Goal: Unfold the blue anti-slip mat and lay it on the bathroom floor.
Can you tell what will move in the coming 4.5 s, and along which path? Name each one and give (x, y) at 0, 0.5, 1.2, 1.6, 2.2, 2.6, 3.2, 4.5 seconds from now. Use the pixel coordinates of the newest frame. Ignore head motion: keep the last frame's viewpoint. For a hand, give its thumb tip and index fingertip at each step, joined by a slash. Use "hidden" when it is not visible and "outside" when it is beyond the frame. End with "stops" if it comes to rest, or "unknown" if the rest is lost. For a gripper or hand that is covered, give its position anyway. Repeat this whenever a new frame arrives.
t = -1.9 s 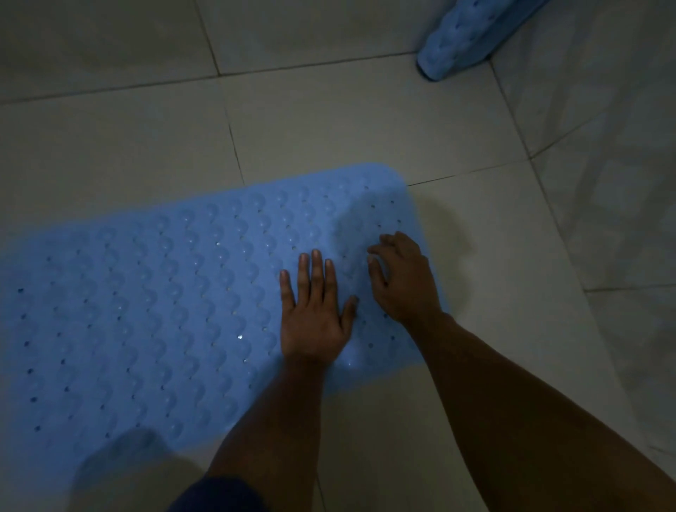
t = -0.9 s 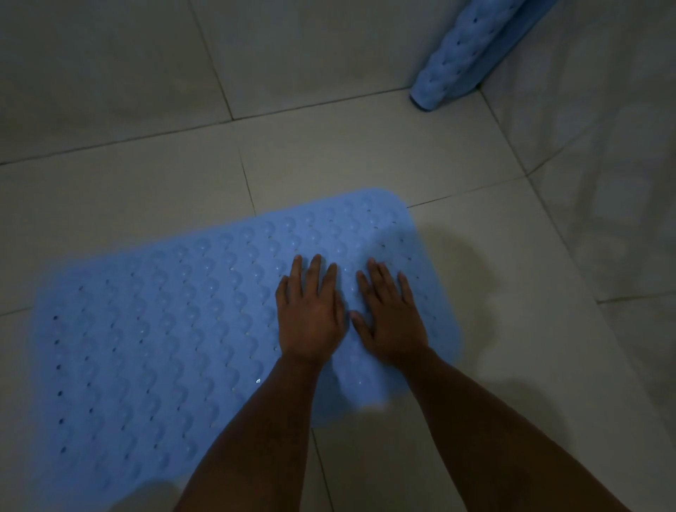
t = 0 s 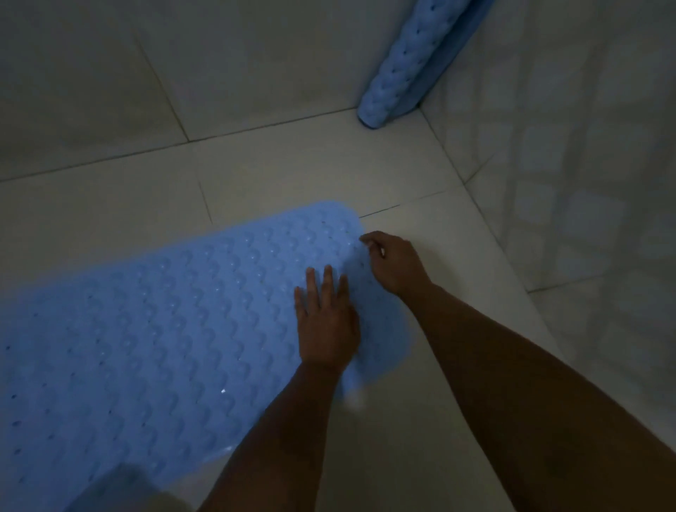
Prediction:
left hand: (349, 307)/(340, 278) (384, 299)/(371, 271) (311, 322)/(309, 298) (300, 328)/(296, 303) (350, 347)/(324, 310) (347, 346)/(323, 310) (244, 365)/(240, 341) (245, 386)/(222, 350)
right hand: (371, 242)/(362, 239) (414, 256)/(411, 250) (337, 330)/(350, 295) (340, 327)/(351, 294) (349, 276)/(355, 262) (360, 301)/(365, 292) (268, 343)/(278, 321) (241, 324)/(250, 303)

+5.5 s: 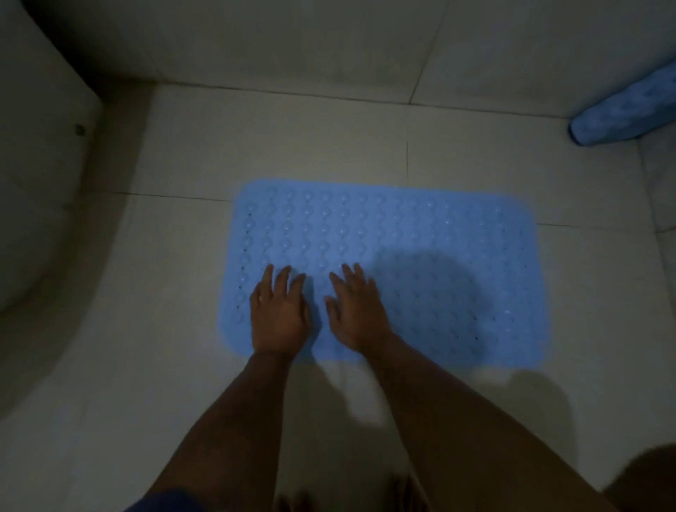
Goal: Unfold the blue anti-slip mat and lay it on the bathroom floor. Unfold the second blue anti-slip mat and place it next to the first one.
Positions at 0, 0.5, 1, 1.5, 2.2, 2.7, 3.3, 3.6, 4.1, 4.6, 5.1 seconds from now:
blue anti-slip mat: (630, 110) (630, 110) (630, 110) (630, 110) (630, 110) (630, 110) (630, 110) (630, 110) outside outside hidden
left hand: (301, 299)/(298, 280) (285, 306)/(276, 279) (265, 309)/(258, 281) (308, 303)/(285, 268) (299, 280)/(286, 257) outside outside outside outside outside unknown
right hand: (329, 300)/(334, 281) (298, 312)/(315, 278) (301, 291)/(315, 268) (319, 269)/(324, 255) (349, 266)/(363, 246) outside outside outside outside outside unknown

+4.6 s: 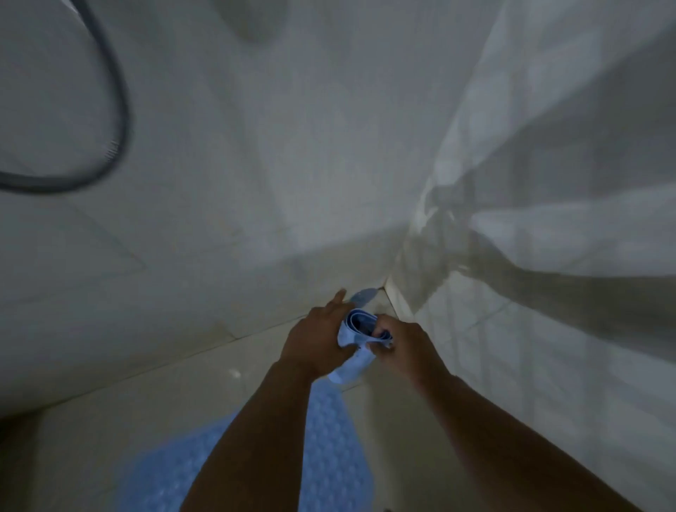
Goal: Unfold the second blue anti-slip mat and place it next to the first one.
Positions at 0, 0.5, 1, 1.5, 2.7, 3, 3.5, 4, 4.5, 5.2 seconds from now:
blue anti-slip mat: (357, 343) outside hidden hidden outside outside outside outside stops

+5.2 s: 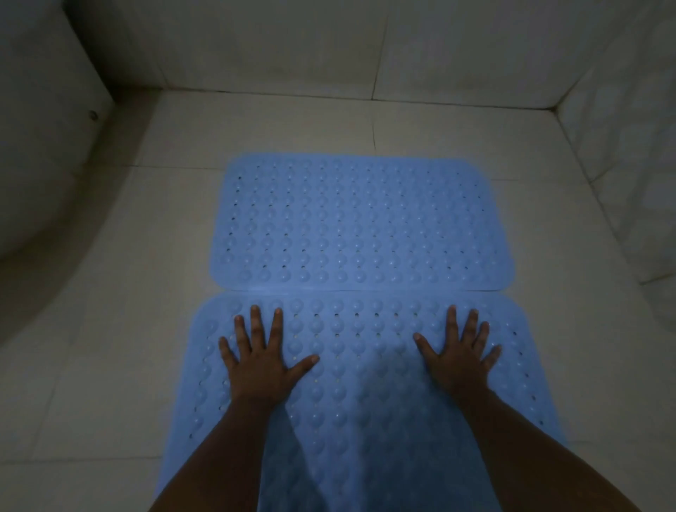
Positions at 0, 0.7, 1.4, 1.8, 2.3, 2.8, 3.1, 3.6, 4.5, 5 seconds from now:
blue anti-slip mat: (361, 406) (364, 408) (370, 392) stops
left hand: (315, 355)/(274, 309) (316, 357)/(276, 310) (282, 345)/(259, 313) (268, 331)/(241, 296) (270, 332)/(243, 294) (229, 333)/(230, 312) (235, 331)/(233, 309) (229, 337)/(228, 313) (348, 329)/(325, 295) (350, 323)/(333, 294)
right hand: (420, 336)/(455, 310) (421, 335)/(457, 310) (395, 331)/(421, 309) (294, 307)/(311, 281) (282, 313)/(301, 285) (261, 330)/(277, 304) (262, 331)/(278, 300) (262, 332)/(276, 300) (373, 303)/(374, 289) (387, 309)/(393, 291)

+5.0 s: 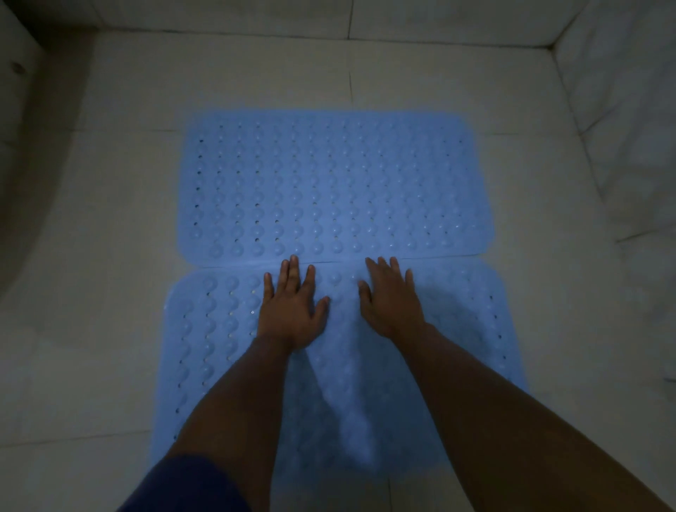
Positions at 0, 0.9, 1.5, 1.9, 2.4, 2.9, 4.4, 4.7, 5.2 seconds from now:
left hand: (325, 297)/(309, 267) (309, 296)/(301, 275) (356, 302)/(350, 275) (411, 304)/(387, 270) (408, 306)/(390, 272) (394, 294)/(385, 270) (474, 302)/(455, 268) (473, 303)/(453, 269) (475, 287)/(456, 261)
right hand: (363, 282)/(369, 262) (323, 298)/(336, 268) (402, 256)/(397, 250) (438, 273)/(436, 266) (450, 292)/(447, 283) (402, 295)/(418, 266) (497, 276)/(492, 267) (506, 282)/(499, 273) (495, 292)/(493, 275)

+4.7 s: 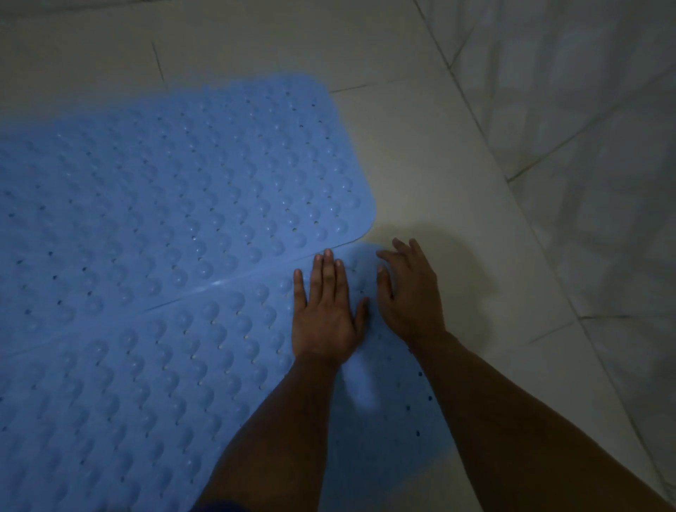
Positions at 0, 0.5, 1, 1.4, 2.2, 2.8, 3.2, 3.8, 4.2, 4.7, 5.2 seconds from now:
left hand: (361, 298)/(333, 263) (345, 288)/(328, 256) (326, 305)/(315, 277) (323, 318)/(313, 289) (376, 338)/(341, 295) (303, 336)/(299, 310) (239, 368)/(232, 334) (213, 374)/(203, 341) (258, 375)/(244, 335) (299, 365)/(266, 323) (207, 383)/(210, 347)
right hand: (386, 268)/(382, 255) (372, 286)/(374, 260) (344, 299)/(357, 260) (339, 304)/(357, 259) (371, 280)/(372, 262) (348, 305)/(353, 283) (260, 361)/(281, 315) (244, 373)/(278, 313) (281, 302)/(290, 272) (299, 310)/(303, 287) (238, 331)/(253, 296)

